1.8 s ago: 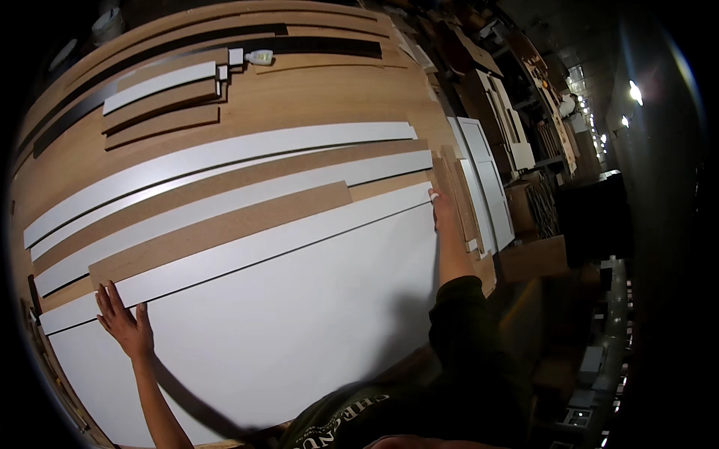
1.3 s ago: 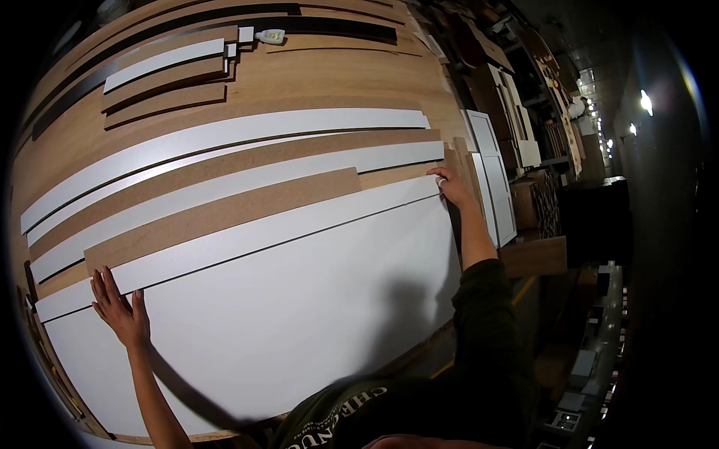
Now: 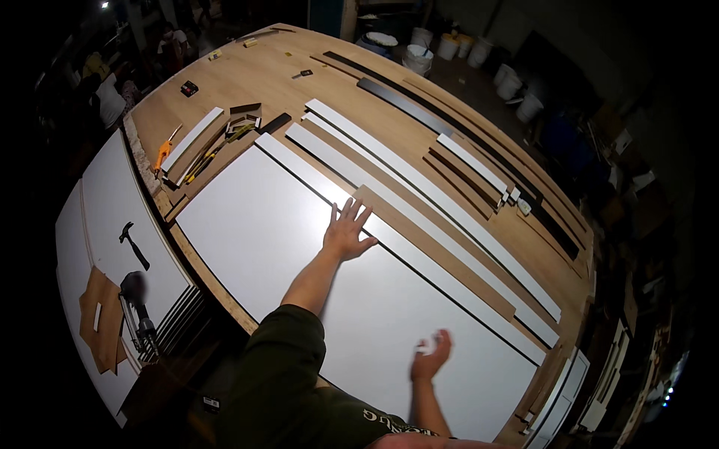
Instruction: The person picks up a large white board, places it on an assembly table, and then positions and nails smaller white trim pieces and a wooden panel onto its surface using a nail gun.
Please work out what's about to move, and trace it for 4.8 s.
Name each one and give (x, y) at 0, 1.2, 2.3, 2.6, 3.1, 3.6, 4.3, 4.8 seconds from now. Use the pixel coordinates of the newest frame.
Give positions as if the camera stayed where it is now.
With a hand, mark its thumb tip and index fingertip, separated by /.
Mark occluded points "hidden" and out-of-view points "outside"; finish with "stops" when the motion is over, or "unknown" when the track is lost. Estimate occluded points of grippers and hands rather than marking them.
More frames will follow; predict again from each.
gray pneumatic nail gun: (137, 303) (137, 303) (137, 303) (137, 303) (137, 303) (139, 322) (128, 180) (230, 130)
long white trim strip: (399, 246) (364, 220) (359, 215) (354, 214) stops
left hand: (375, 240)/(369, 207) (266, 213)/(267, 194) (258, 213)/(264, 199) (259, 217)/(264, 202) (210, 214)/(212, 203) (148, 322)/(138, 322) (127, 194)/(125, 191) (233, 131)/(239, 133)
right hand: (431, 345)/(446, 332) (298, 182)/(316, 163) (289, 176)/(298, 160) (287, 173)/(294, 157) (292, 169)/(302, 156) (292, 166)/(303, 155) (275, 164)/(288, 154) (271, 163)/(285, 157)

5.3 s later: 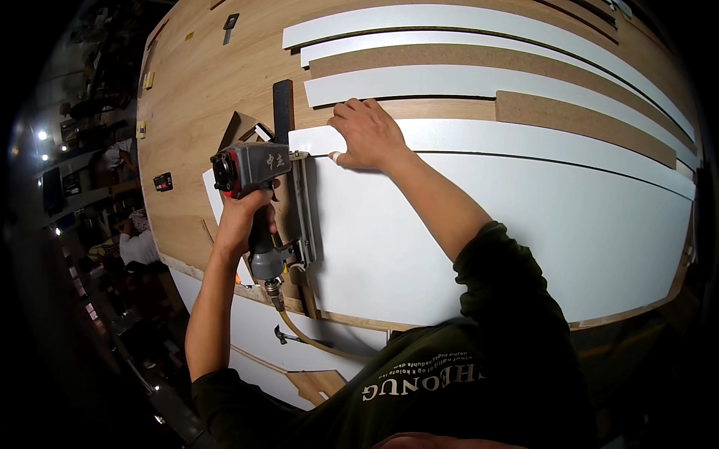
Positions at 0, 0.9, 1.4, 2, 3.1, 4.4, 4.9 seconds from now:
gray pneumatic nail gun: (262, 198) (367, 333) (487, 354) (525, 368) (599, 335) (664, 273) (664, 273)
long white trim strip: (511, 139) (511, 139) (511, 139) (511, 139) (511, 139) (574, 127) (571, 127)
left hand: (268, 192)/(274, 182) (376, 345)/(362, 331) (491, 363)/(481, 358) (525, 373)/(515, 360) (588, 340)/(585, 327) (671, 187)/(675, 162) (672, 188)/(673, 163)
right hand: (338, 153)/(338, 125) (347, 175)/(339, 143) (538, 328)/(537, 305) (542, 308)/(543, 296) (676, 205)/(683, 202) (671, 256)/(678, 243) (648, 298)/(652, 287)

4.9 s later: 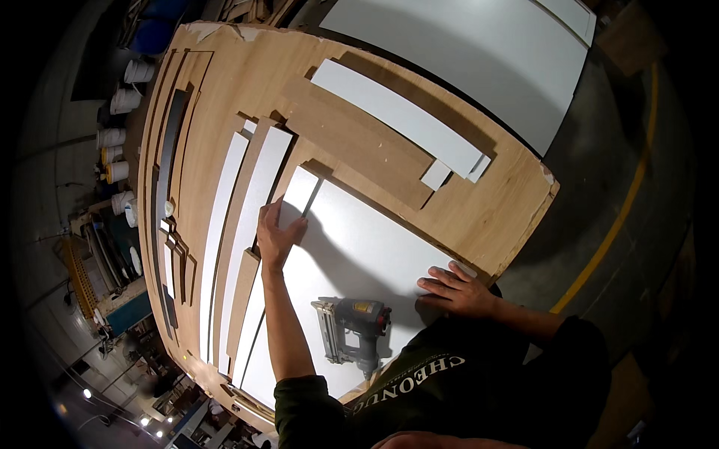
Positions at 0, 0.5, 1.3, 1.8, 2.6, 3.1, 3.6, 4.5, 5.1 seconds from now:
long white trim strip: (254, 309) (253, 311) (256, 317) (272, 294) (274, 286) (275, 285) (274, 284) stops
left hand: (303, 222)/(281, 199) (300, 221)/(279, 200) (301, 226)/(280, 203) (308, 220)/(288, 196) (310, 214)/(290, 193) (311, 213)/(291, 191) (312, 213)/(291, 190) (313, 209)/(292, 189) (316, 233)/(277, 210)
right hand: (441, 305)/(425, 298) (441, 307)/(423, 297) (336, 241)/(316, 203) (325, 186)/(302, 171) (310, 178)/(305, 166) (326, 180)/(305, 166) (321, 177)/(306, 163) (317, 173)/(309, 155) (330, 175)/(307, 159)

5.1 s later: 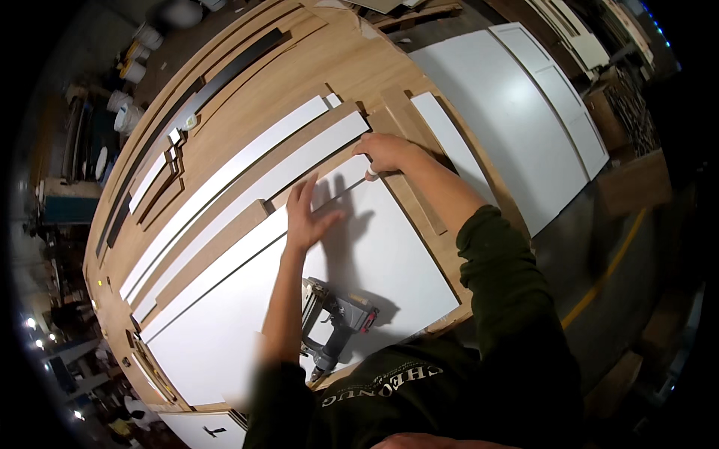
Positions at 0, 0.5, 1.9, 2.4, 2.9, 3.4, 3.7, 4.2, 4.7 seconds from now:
gray pneumatic nail gun: (336, 321) (329, 318) (320, 205) (276, 337) (295, 363) (285, 380) (251, 417) (231, 403) (218, 382)
long white trim strip: (240, 250) (245, 244) (209, 271) (226, 256) stops
left hand: (339, 218)/(316, 181) (357, 330)/(314, 307) (330, 203)/(324, 206) (293, 348)/(285, 346) (305, 373)/(295, 371) (299, 381)/(288, 375) (268, 419)/(262, 415) (244, 406)/(241, 402) (259, 376)/(231, 369)
right hand: (370, 178)/(356, 155) (367, 177)/(352, 159) (364, 167)/(348, 158) (346, 197)/(335, 164) (297, 224)/(292, 195) (342, 342)/(312, 327) (302, 374)/(283, 360) (298, 374)/(279, 367) (313, 371)/(304, 369)

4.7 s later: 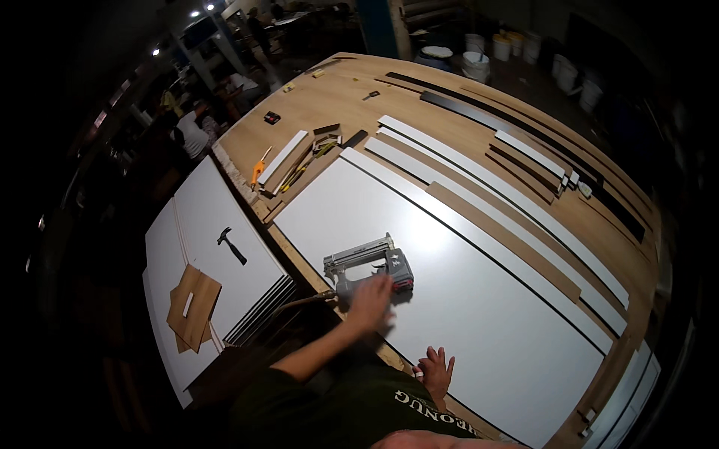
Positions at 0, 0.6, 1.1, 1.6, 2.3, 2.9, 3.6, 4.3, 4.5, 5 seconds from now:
gray pneumatic nail gun: (372, 272) (376, 270) (376, 270) (376, 270) (376, 267) (400, 230) (425, 252) (384, 262) (374, 251) (363, 233)
left hand: (392, 317)/(393, 285) (396, 353)/(410, 331) (394, 360)/(408, 340) (399, 359)/(416, 339) (366, 296)/(368, 261) (401, 237)/(398, 234) (414, 261)/(409, 253) (394, 285)/(390, 252) (387, 275)/(381, 242) (300, 263)/(289, 255)
right hand: (415, 369)/(421, 362) (514, 313)/(537, 304) (576, 299)/(578, 302) (440, 360)/(457, 334) (406, 360)/(417, 339) (404, 355)/(413, 354) (407, 358)/(414, 354) (409, 361)/(420, 349) (408, 363)/(418, 351) (425, 360)/(432, 349)

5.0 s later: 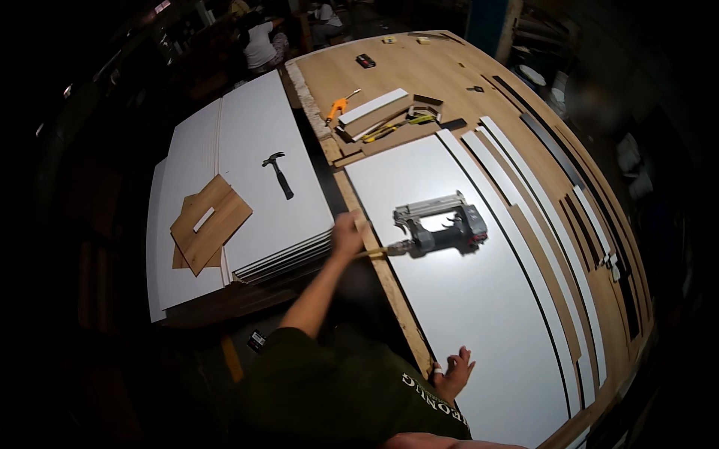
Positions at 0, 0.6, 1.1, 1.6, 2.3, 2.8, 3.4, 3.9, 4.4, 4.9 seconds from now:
wooden panel with white handle: (208, 221) (212, 221) (262, 178) (468, 330) (512, 377) (527, 406) (529, 413) stops
left hand: (366, 223)/(358, 210) (209, 229)/(202, 222) (254, 183)/(256, 170) (464, 326)/(476, 324) (505, 372)/(515, 372) (519, 402)/(529, 402) (522, 411)/(533, 410) (522, 412)/(533, 411) (518, 403)/(533, 394) (492, 389)/(516, 384)
right hand: (439, 366)/(451, 359) (449, 374)/(461, 363) (418, 338)/(437, 332) (375, 351)/(391, 351) (446, 414)/(453, 413) (459, 401)/(458, 406) (454, 399)/(453, 407) (455, 401)/(453, 408) (457, 405)/(456, 409) (475, 421)/(487, 428)

